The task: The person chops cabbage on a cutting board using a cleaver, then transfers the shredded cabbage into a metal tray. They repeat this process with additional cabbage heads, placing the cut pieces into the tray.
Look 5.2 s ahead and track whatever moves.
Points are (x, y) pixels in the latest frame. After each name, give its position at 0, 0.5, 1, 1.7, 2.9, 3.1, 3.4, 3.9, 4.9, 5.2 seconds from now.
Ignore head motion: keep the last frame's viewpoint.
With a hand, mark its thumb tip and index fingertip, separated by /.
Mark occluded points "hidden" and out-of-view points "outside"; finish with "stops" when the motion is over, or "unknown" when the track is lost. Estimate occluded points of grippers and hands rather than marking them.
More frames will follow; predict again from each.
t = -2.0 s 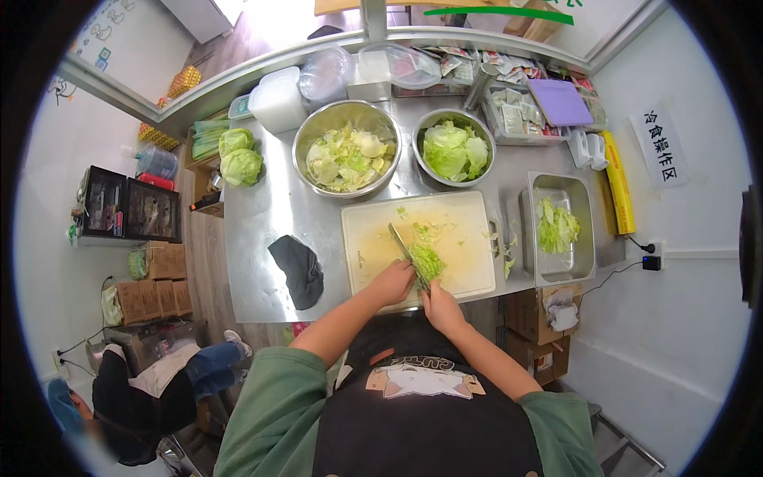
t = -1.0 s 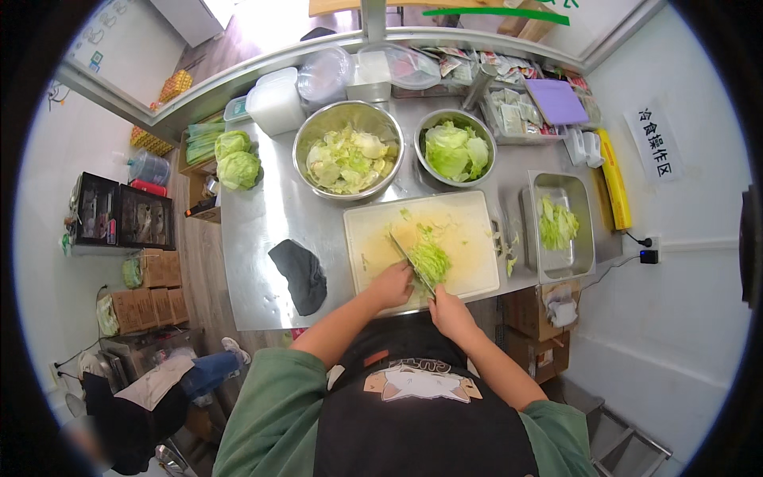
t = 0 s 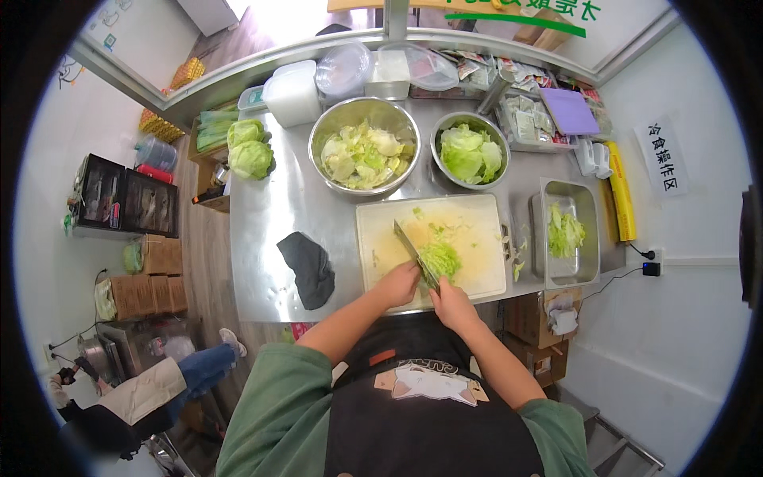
steel cleaver: (414, 252) (417, 257) (422, 258) (412, 251) (467, 265) (448, 274) (472, 273) (587, 254) (468, 264) (470, 265)
pile of shredded cabbage: (439, 260) (439, 259) (442, 256) (442, 257) (436, 256) (434, 257) (461, 255) (566, 234) hidden hidden
left hand: (415, 281)/(421, 273) (418, 280)/(417, 276) (421, 278)/(419, 274) (418, 279)/(416, 276) (429, 273)/(406, 251) (429, 272)/(411, 247) (453, 272)/(440, 246) (522, 265)/(513, 246) (257, 163)/(238, 181) (248, 170)/(251, 177)
right hand: (432, 293)/(441, 290) (431, 296)/(440, 293) (441, 296)/(450, 292) (429, 291)/(438, 290) (467, 296)/(466, 298) (445, 297)/(442, 298) (470, 296)/(465, 297) (582, 280)/(587, 283) (483, 296)/(495, 296) (483, 296)/(495, 296)

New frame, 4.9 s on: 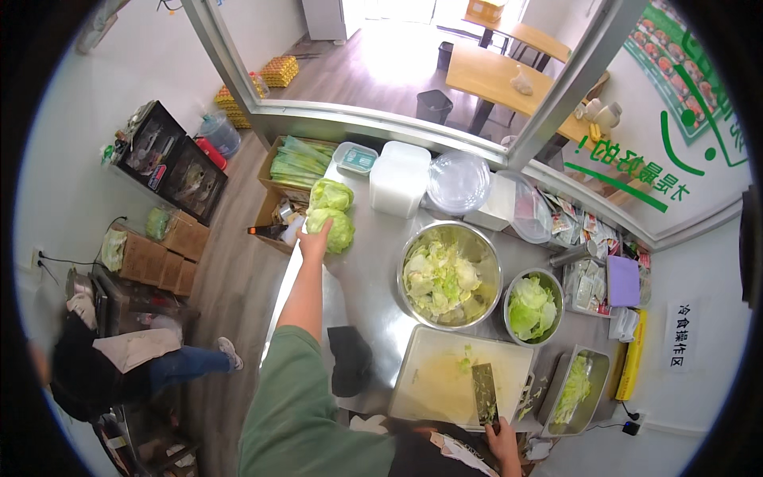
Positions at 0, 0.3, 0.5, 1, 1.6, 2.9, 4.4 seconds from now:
steel cleaver: (485, 395) (482, 391) (480, 393) (494, 412) (546, 437) (520, 447) (502, 428)
green cabbage head: (330, 230) (326, 235) (313, 267) (390, 337) (456, 384) (454, 371) (458, 364)
left hand: (329, 223)/(301, 228) (320, 231)/(317, 234) (295, 264)/(322, 258) (364, 320)/(397, 319) (438, 368)/(446, 391) (449, 376)/(430, 361) (407, 364)/(397, 350)
right hand: (487, 426)/(497, 427) (488, 426)/(496, 427) (488, 425)/(498, 427) (487, 420)/(495, 422) (485, 420)/(490, 418) (469, 406)/(476, 402) (443, 396)/(452, 393)

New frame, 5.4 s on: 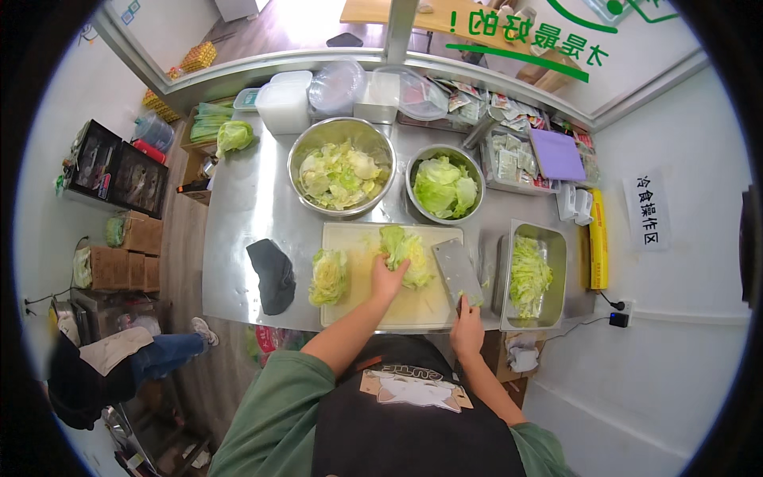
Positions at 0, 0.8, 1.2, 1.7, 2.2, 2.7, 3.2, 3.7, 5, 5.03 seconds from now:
green cabbage head: (407, 256) (401, 285) (401, 284) (402, 282) (404, 282) (403, 288) (401, 278) (391, 281) (406, 286) (405, 287)
left hand: (407, 262)/(386, 254) (396, 288)/(385, 274) (397, 286)/(386, 272) (398, 285)/(388, 272) (399, 284)/(390, 271) (396, 288)/(388, 275) (384, 298)/(391, 291) (379, 303)/(379, 293) (394, 296)/(388, 278) (394, 295)/(387, 279)
right hand: (459, 318)/(464, 296) (417, 280)/(422, 275) (415, 284)/(421, 278) (416, 286)/(418, 280) (420, 290)/(422, 283) (414, 250)/(415, 247) (422, 286)/(431, 268) (409, 300)/(414, 286) (441, 315)/(452, 288) (442, 316)/(454, 288)

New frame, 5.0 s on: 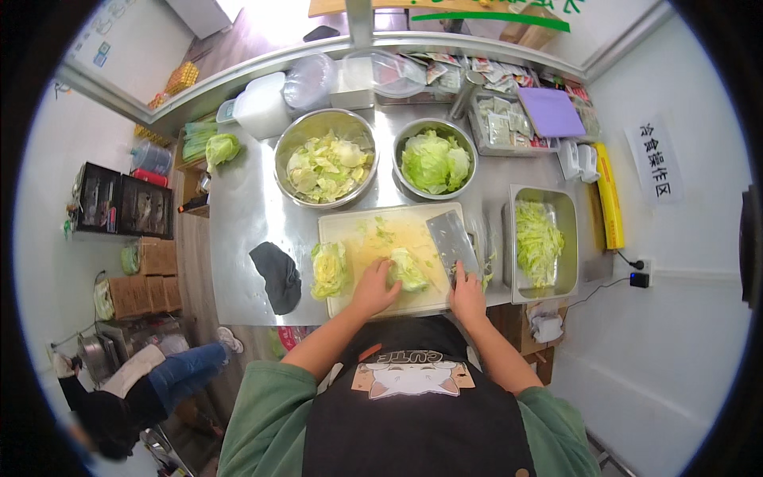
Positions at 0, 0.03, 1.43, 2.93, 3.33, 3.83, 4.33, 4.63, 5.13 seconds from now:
steel cleaver: (452, 246) (453, 244) (436, 259) (413, 256) (414, 260) (416, 268) (415, 273) (405, 258) (402, 257)
left hand: (398, 281)/(390, 264) (399, 280)/(389, 264) (409, 274)/(405, 263) (403, 281)/(404, 268) (404, 279)/(405, 268) (404, 278)/(404, 270) (399, 285)/(399, 275) stops
right hand: (452, 294)/(459, 265) (453, 295)/(461, 265) (434, 298)/(442, 296) (422, 295)/(431, 292) (424, 299)/(432, 294) (425, 303)/(433, 299) (426, 307)/(435, 303) (418, 295)/(427, 291) (413, 295)/(423, 290)

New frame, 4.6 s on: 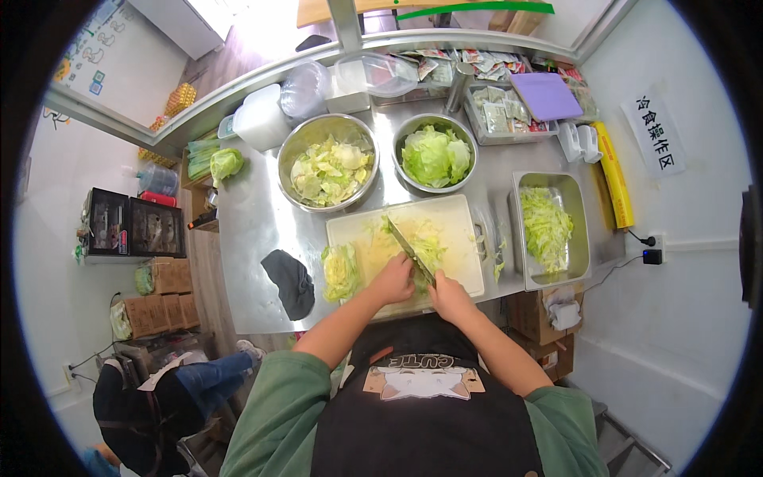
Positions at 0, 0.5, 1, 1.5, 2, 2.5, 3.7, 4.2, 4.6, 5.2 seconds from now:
steel cleaver: (410, 250) (407, 250) (413, 261) (435, 249) (433, 260) (425, 254) (420, 256) (424, 262) (414, 247) (412, 247)
green cabbage head: (421, 260) (421, 259) (423, 259) (436, 255) stops
right hand: (431, 290)/(440, 285) (426, 290)/(436, 285) (428, 300)/(437, 296) (455, 284)/(463, 279) (450, 296)/(458, 292) (443, 292)/(451, 288) (438, 294)/(445, 291) (441, 300)/(449, 297) (430, 289)/(439, 287) (424, 287)/(433, 284)

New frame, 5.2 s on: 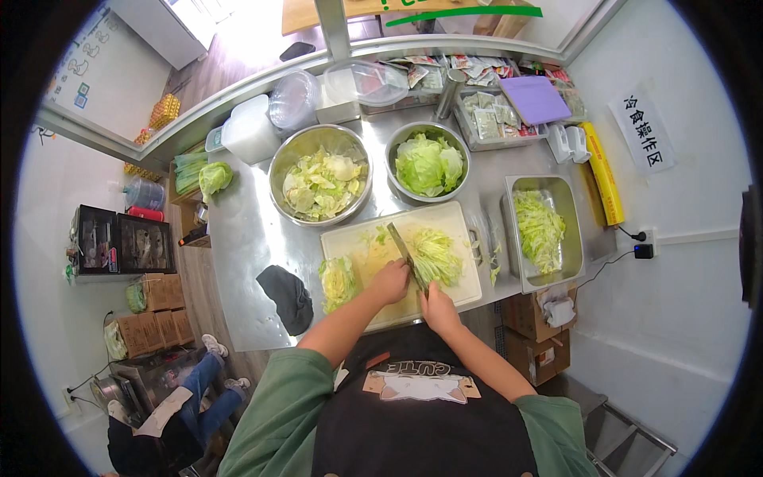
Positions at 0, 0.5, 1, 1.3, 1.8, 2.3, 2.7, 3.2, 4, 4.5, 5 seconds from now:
steel cleaver: (407, 256) (481, 262) (444, 247) (444, 251) (560, 229) (489, 244) (429, 254) (418, 245) (404, 250) stops
green cabbage head: (434, 258) (428, 261) (426, 258) (429, 259) (539, 229) stops
cabbage half: (339, 284) (339, 284) (339, 284) (339, 284) (339, 284) (339, 284) (338, 281) (375, 278) (381, 293) stops
pale cabbage core piece: hidden hidden hidden hidden hidden hidden hidden hidden hidden (382, 273) (406, 244)
left hand: (405, 280)/(405, 274) (412, 278)/(397, 266) (421, 274)/(395, 259) (426, 275)/(403, 261) (527, 249)/(511, 234) (375, 310)/(374, 312) (340, 288)/(313, 284) (379, 287)/(362, 269) (393, 294)/(377, 273) (392, 292)/(376, 274) (382, 291)/(369, 275)
right hand: (421, 295)/(430, 292) (483, 297)/(485, 300) (453, 288)/(452, 288) (452, 290)/(452, 291) (559, 266)/(566, 269) (509, 278)/(521, 282) (465, 283)/(463, 270) (430, 280)/(424, 266) (398, 284)/(399, 275) (398, 284)/(398, 274) (403, 253)/(411, 255)

